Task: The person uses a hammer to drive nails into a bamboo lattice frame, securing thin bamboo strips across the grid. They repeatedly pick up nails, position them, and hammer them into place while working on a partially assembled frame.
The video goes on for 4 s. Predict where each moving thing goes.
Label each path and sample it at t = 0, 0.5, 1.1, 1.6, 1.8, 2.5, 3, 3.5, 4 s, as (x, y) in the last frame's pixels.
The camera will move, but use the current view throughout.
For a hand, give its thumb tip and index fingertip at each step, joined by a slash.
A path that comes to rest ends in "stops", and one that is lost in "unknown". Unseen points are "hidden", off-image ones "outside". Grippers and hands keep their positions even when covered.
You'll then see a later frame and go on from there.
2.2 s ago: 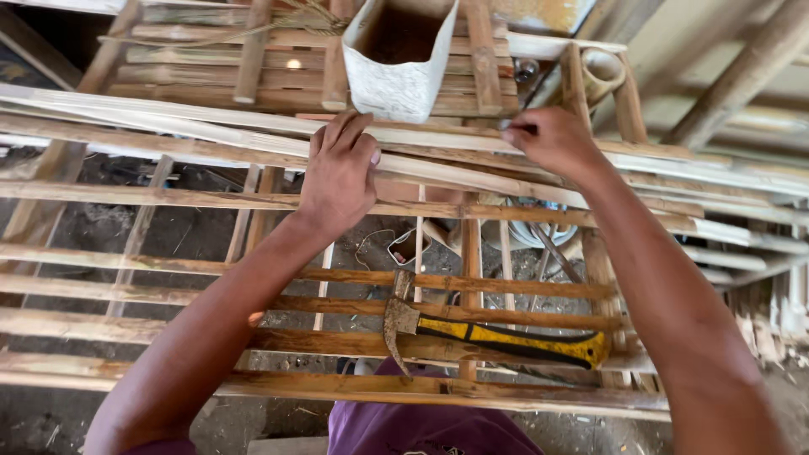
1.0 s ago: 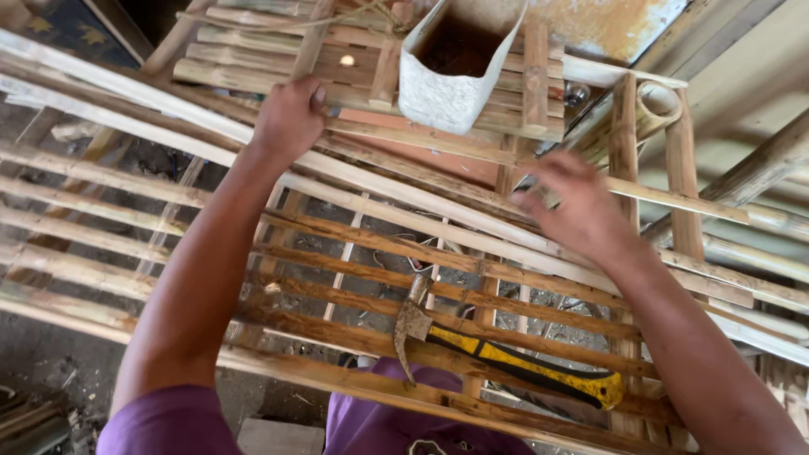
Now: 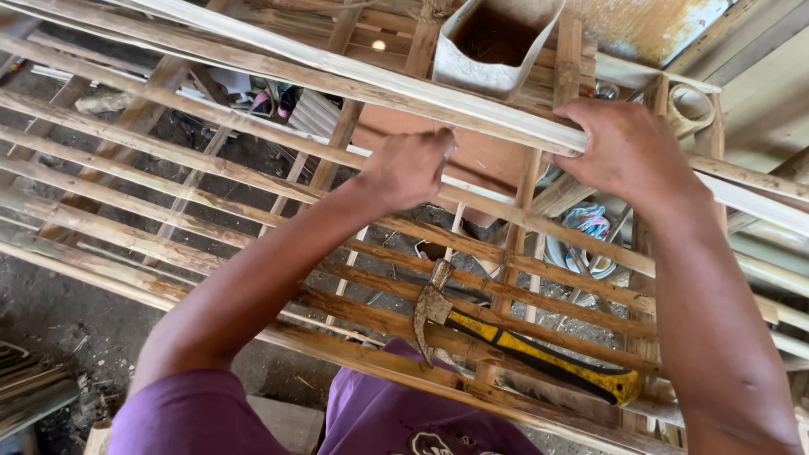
claw hammer with yellow and black handle: (503, 339) (503, 339) (503, 339) (503, 339) (503, 339) (558, 302) (808, 278) outside outside
bunch of long pale bamboo strips: (341, 78) (346, 100) stops
long tan bamboo slat: (329, 153) (315, 155) (325, 184) (314, 157) (324, 190) (329, 193) (364, 198) (417, 251) (515, 269)
left hand: (424, 156)/(435, 148) (375, 128)/(380, 133) (350, 157)/(355, 156) (340, 131)/(341, 131) (360, 164)/(360, 161) (511, 218)/(517, 215) (592, 242)/(603, 223) (634, 264)/(628, 259) (771, 299)/(786, 298)
right hand: (547, 170)/(555, 128) (534, 244)/(549, 223) (518, 270)/(546, 236) (525, 249)/(526, 231) (514, 275)/(516, 246) (577, 320)/(590, 306) (750, 292)/(749, 296) (766, 308)/(760, 310) (783, 325)/(776, 321)

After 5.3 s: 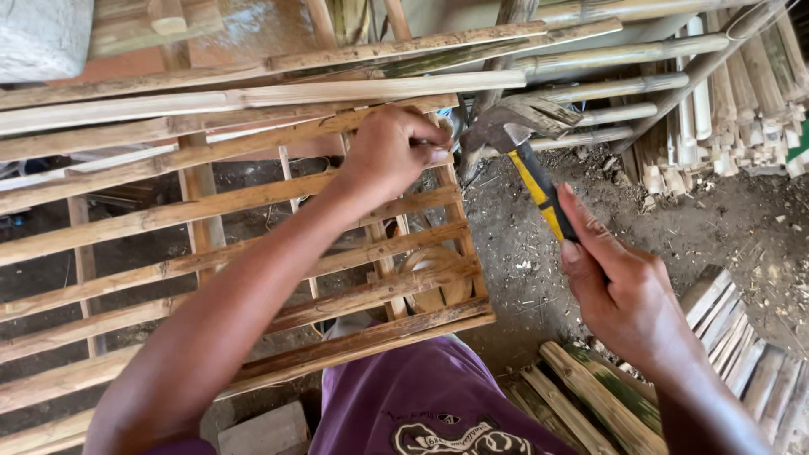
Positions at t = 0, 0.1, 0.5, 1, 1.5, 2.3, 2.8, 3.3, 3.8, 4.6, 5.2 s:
claw hammer with yellow and black handle: (541, 192) (539, 212) (525, 216) (526, 195) (687, 179) (308, 28) (351, 40) (478, 136) (487, 182) (489, 197) (489, 170)
left hand: (443, 150)/(449, 150) (437, 166)/(430, 166) (423, 178)/(422, 166) (419, 170)/(421, 167) (415, 175)/(423, 165) outside outside (361, 116)/(364, 109) (385, 138)/(384, 138) (333, 176)/(335, 159) (323, 174)/(331, 164)
right hand: (571, 253)/(566, 203) (568, 260)/(567, 208) (552, 270)/(556, 219) (569, 246)/(566, 188) (621, 247)/(598, 207) (336, 97)/(331, 61) (365, 97)/(357, 80) (505, 200)/(498, 215) (517, 238)/(518, 252) (519, 258)/(521, 258) (540, 219)/(538, 226)

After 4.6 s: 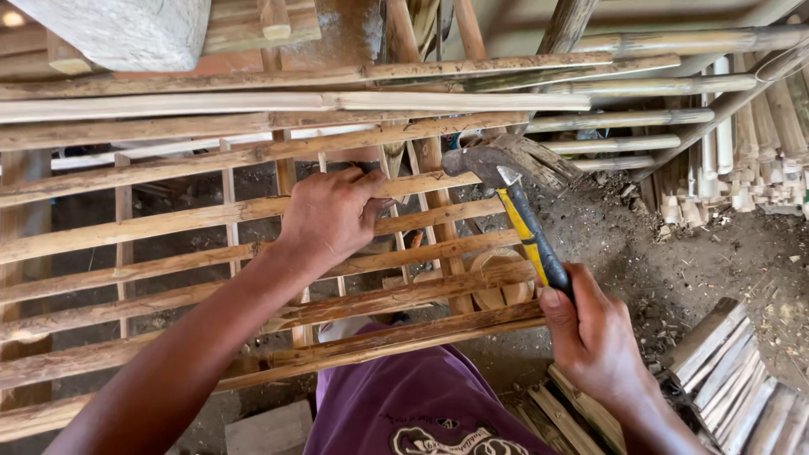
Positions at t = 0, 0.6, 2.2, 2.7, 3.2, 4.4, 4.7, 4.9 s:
claw hammer with yellow and black handle: (526, 233) (527, 207) (445, 115) (423, 98) (441, 222) (436, 206) (437, 208) (623, 146)
left hand: (376, 201)/(379, 185) (368, 199)/(375, 190) (303, 21)/(305, 24) outside (334, 185)/(342, 182) (302, 175)/(286, 199) (318, 177)/(299, 201) (316, 179)/(300, 209)
right hand: (558, 296)/(558, 296) (581, 259)/(577, 266) (462, 141)/(441, 171) (440, 142)/(427, 173) (481, 270)/(494, 280) (488, 272)/(494, 261) (487, 252)/(499, 260) (549, 217)/(516, 227)

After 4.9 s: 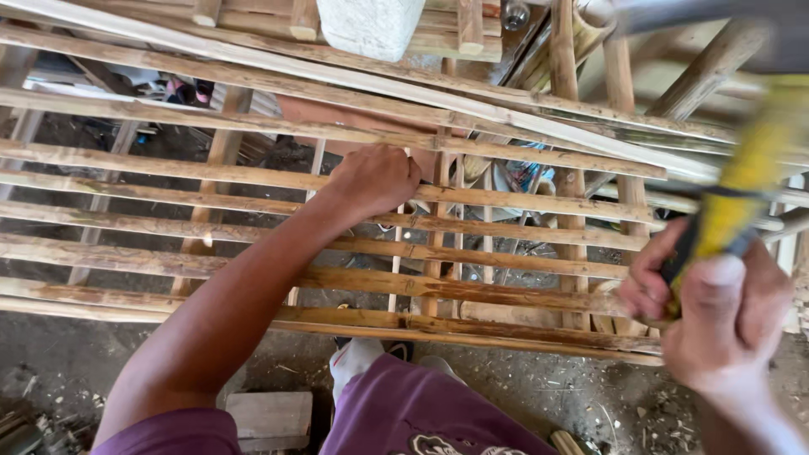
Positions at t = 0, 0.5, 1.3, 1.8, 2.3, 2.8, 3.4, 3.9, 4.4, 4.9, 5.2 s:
claw hammer with yellow and black handle: (740, 183) (537, 196) (536, 128) (530, 149) (481, 155) (328, 194) (334, 194) (311, 197) (317, 179) (412, 177) (320, 130)
left hand: (411, 164)/(387, 188) (408, 162)/(390, 178) (442, 18)/(440, 22) outside/(429, 4) outside (189, 132)/(197, 131) (240, 166)/(239, 166) (231, 172)/(234, 167) (157, 182)/(168, 179) (154, 181)/(164, 176) (160, 179)/(171, 176)
right hand: (650, 234)/(609, 240) (571, 247)/(567, 264) (554, 150)/(525, 182) (547, 175)/(523, 203) (499, 188)/(489, 218) (362, 247)/(378, 261) (361, 249)/(383, 270) (340, 251)/(365, 260) (335, 249)/(354, 261) (349, 227)/(334, 235) (349, 226)/(351, 252)

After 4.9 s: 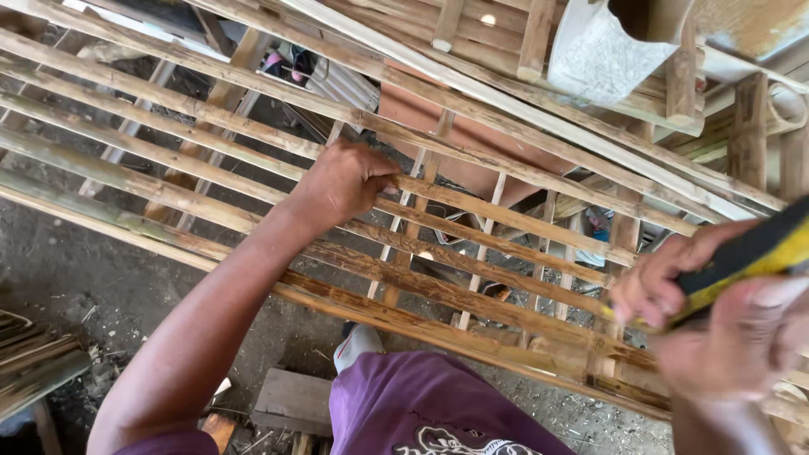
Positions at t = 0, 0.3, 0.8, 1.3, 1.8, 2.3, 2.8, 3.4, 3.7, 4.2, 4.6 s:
claw hammer with yellow and black handle: (752, 253) (601, 178) (526, 225) (726, 195) (765, 198) (739, 200) (691, 182) (471, 206) (484, 201) (489, 199) (513, 184)
left hand: (390, 176)/(399, 174) (394, 174)/(404, 174) (416, 178)/(418, 181) (637, 58)/(648, 59) (666, 63)/(657, 65) (697, 42)/(707, 23) (687, 37)/(694, 31) (387, 136)/(389, 139) (391, 155)/(390, 150) (362, 144)/(374, 144) (348, 134)/(363, 140)
right hand: (656, 275)/(612, 272) (617, 266)/(590, 284) (564, 272)/(565, 284) (726, 241)/(677, 254) (777, 232)/(729, 247) (754, 229)/(707, 248) (702, 233)/(668, 252) (496, 263)/(502, 276) (512, 260)/(510, 276) (508, 258)/(507, 273) (537, 249)/(528, 261)

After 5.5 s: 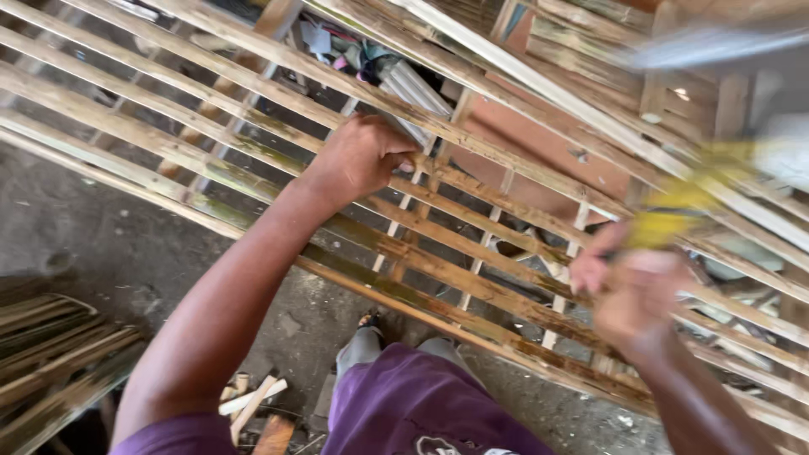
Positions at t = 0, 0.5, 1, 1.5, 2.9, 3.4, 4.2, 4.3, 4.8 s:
claw hammer with yellow and black handle: (676, 202) (684, 218) outside outside (448, 207) (482, 193) (482, 193) (529, 204) (409, 187)
left hand: (407, 151)/(414, 152) (545, 154)/(549, 162) (786, 90)/(777, 90) (783, 72)/(784, 71) (343, 141)/(345, 136) (359, 161)/(358, 148) (315, 145)/(317, 132) (314, 143)/(317, 130) (320, 135)/(321, 127)
right hand: (586, 244)/(577, 259) (697, 277)/(655, 289) outside/(804, 272) outside/(778, 281) (472, 259)/(479, 268) (469, 251)/(469, 261) (496, 271)/(484, 274) (477, 260)/(467, 249) (446, 224)/(460, 237)

